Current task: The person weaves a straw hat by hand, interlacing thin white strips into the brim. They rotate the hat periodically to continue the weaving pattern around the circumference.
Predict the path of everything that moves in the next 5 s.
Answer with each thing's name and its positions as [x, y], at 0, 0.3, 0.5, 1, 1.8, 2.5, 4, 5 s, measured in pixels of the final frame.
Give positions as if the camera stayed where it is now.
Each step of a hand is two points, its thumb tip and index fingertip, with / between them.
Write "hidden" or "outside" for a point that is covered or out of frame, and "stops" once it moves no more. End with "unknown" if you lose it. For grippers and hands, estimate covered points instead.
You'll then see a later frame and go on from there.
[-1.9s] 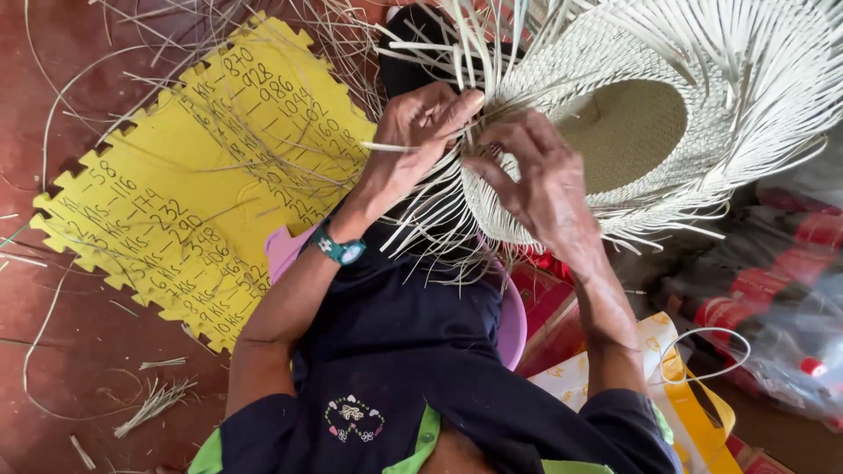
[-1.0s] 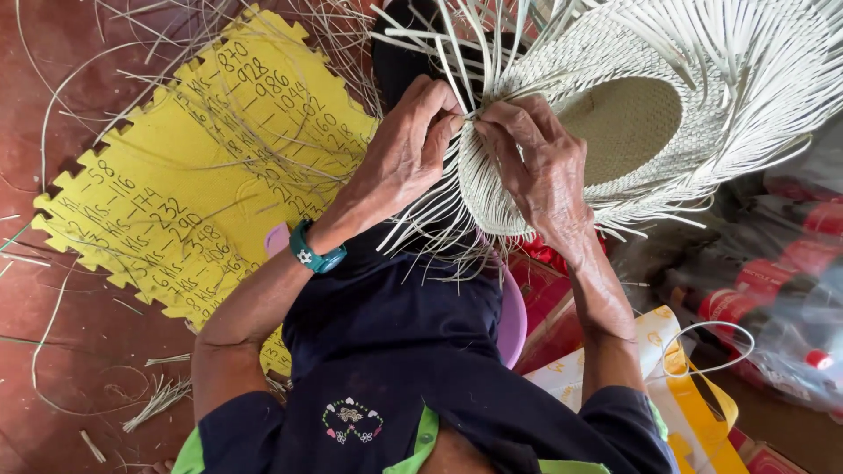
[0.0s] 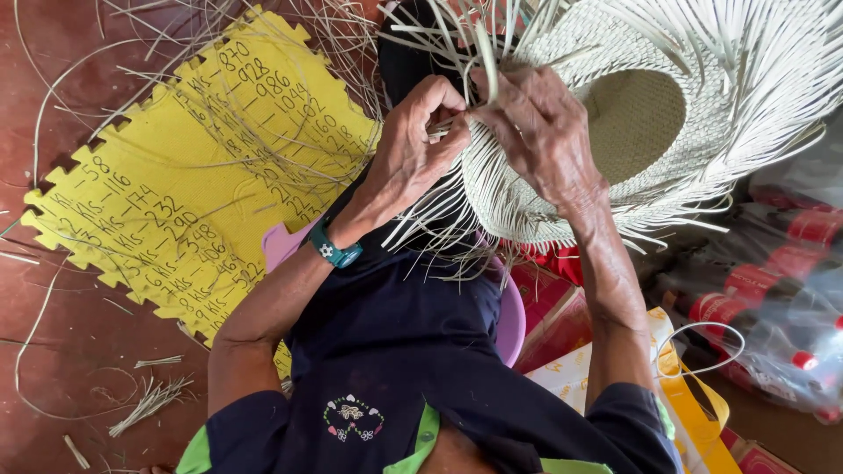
white woven straw hat: [630, 113] [626, 111] [623, 109] [623, 113] [617, 113] [608, 119] [600, 129] [605, 132]
left hand: [458, 117]/[452, 120] [454, 114]/[449, 116] [461, 106]/[462, 111] [464, 112]/[466, 114] [468, 113]/[468, 114] [474, 111]/[471, 109] [467, 101]/[437, 120] [445, 133]/[436, 111]
right hand: [472, 110]/[482, 81] [472, 107]/[472, 107] [475, 122]/[464, 113] [470, 93]/[479, 78] [476, 56]/[477, 59] [485, 135]/[474, 123] [463, 151]/[476, 144] [448, 161]/[460, 153]

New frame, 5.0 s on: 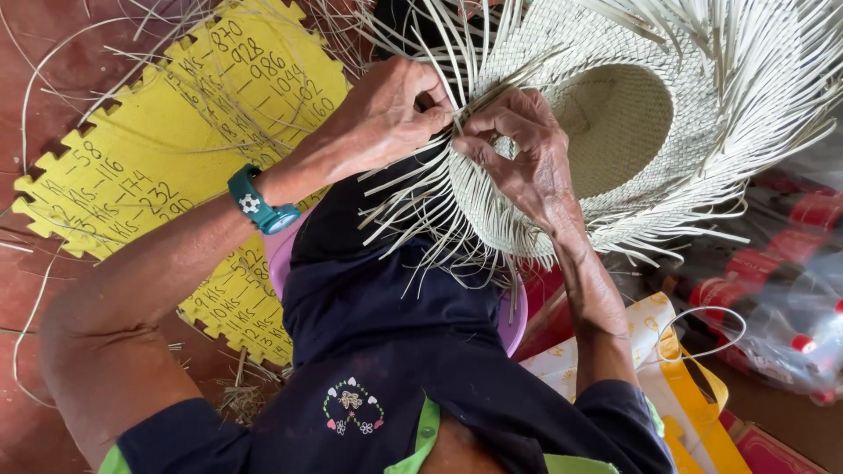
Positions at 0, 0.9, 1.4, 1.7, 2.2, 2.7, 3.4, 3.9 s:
white woven straw hat: [615, 116] [607, 121] [593, 126] [599, 130] [601, 127] [590, 131] stops
left hand: [447, 117]/[438, 93] [433, 125]/[447, 136] [446, 123]/[446, 134] [446, 123]/[445, 132] [439, 123]/[448, 119] [451, 123]/[442, 109] [443, 128]/[439, 116] [453, 120]/[449, 115]
right hand: [451, 146]/[464, 138] [470, 116]/[465, 115] [539, 75]/[559, 67] [466, 125]/[461, 95] [464, 131]/[453, 128] [458, 105]/[457, 101] [459, 127]/[470, 115] [457, 88]/[466, 86]

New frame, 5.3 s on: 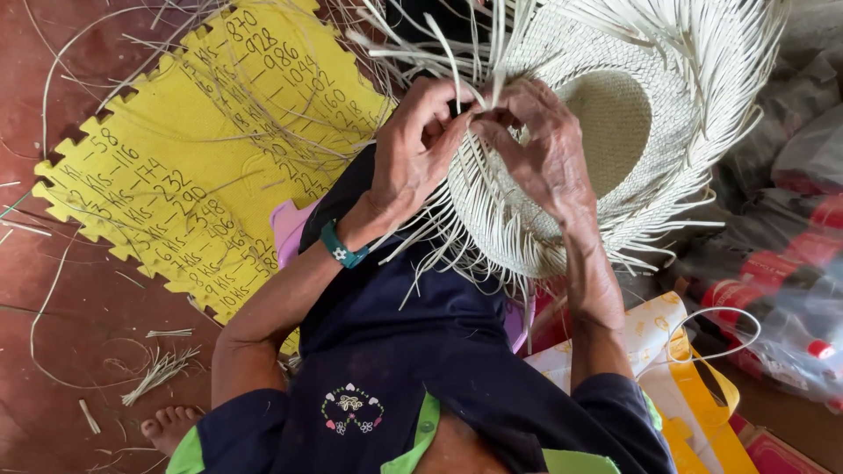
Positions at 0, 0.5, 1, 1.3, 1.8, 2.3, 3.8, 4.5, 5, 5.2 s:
white woven straw hat: [601, 121] [593, 129] stops
left hand: [461, 112]/[461, 96] [464, 104]/[464, 96] [447, 136]/[436, 102] [455, 108]/[442, 121] [446, 119]/[447, 127] [449, 122]/[445, 137] [450, 137]/[449, 121] [457, 120]/[452, 122] stops
right hand: [475, 119]/[481, 109] [465, 142]/[480, 116] [521, 138]/[491, 116] [494, 149]/[481, 167] [456, 167]/[462, 146] [476, 118]/[477, 121] [481, 100]/[471, 101] [470, 142]/[466, 136] [491, 97]/[485, 98] [472, 110]/[488, 92]

